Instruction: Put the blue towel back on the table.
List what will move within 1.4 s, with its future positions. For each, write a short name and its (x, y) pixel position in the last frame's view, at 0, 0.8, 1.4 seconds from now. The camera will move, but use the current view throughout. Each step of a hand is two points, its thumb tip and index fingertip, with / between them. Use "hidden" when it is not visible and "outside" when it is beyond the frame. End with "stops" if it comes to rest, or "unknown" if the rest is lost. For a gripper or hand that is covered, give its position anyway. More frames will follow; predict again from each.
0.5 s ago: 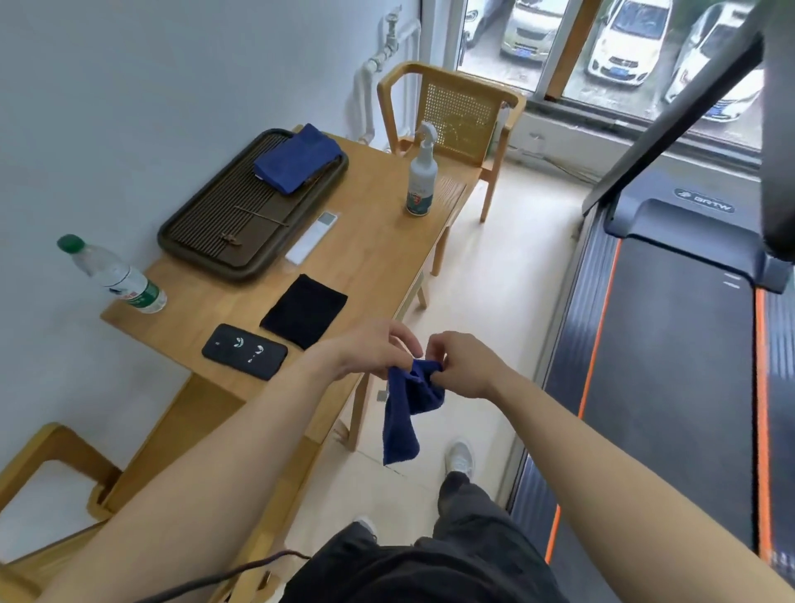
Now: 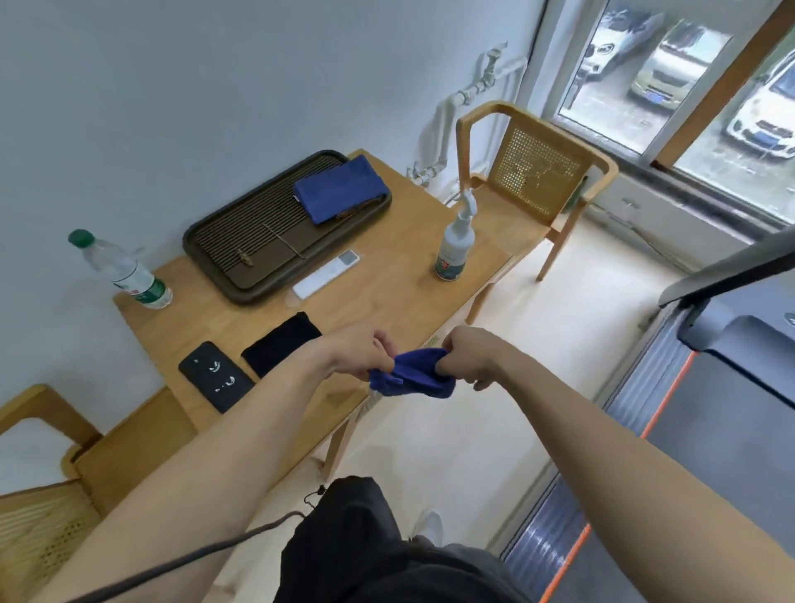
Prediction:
small blue towel: (414, 374) (337, 240) (351, 297)
left hand: (385, 370)/(396, 361) (322, 272)/(332, 266) (320, 292)/(325, 290)
right hand: (445, 369)/(446, 369) (382, 235)/(383, 243) (365, 267)/(369, 275)

